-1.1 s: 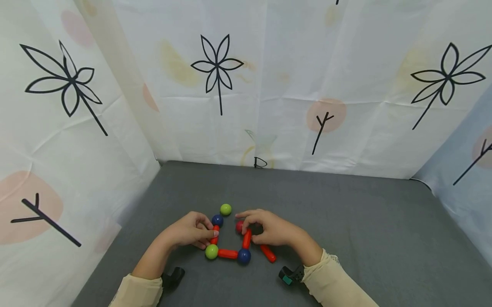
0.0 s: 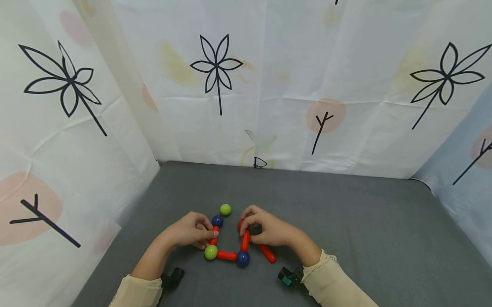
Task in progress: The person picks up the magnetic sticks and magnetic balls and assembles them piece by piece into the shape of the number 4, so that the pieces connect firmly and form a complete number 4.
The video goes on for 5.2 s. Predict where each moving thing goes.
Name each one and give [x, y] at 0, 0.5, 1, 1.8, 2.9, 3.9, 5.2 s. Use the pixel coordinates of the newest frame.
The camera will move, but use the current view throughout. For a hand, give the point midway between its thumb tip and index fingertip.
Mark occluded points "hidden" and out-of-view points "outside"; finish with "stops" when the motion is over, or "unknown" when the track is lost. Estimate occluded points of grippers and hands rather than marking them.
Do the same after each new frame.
right hand: [244, 239] [244, 238] [242, 239] [241, 232] [243, 226] [241, 224] [269, 261]

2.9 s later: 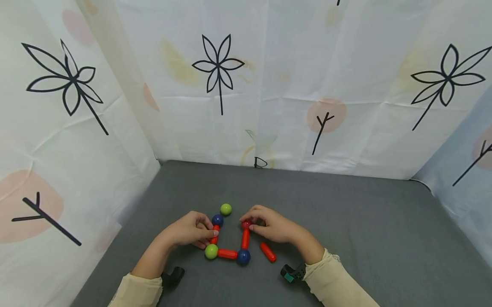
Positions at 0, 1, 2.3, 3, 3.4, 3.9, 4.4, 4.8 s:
red magnetic stick: [268, 252] [268, 252] [271, 255] [262, 262] [249, 271] [242, 274] stops
right hand: [243, 225] [241, 223] [269, 261] [258, 267] [244, 278] [237, 280] [235, 281] [233, 281]

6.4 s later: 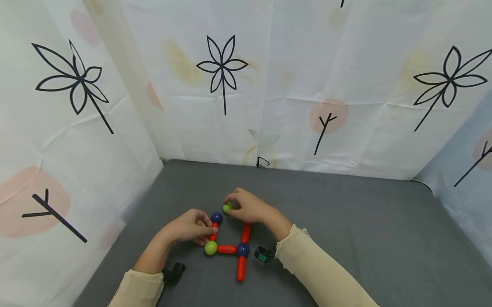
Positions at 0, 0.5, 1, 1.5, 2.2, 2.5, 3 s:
green magnetic ball: [228, 208] [230, 210] [233, 233] [236, 276] [237, 290] [239, 290] hidden
right hand: [223, 208] [224, 211] [228, 236] [231, 281] [233, 297] [235, 299] unknown

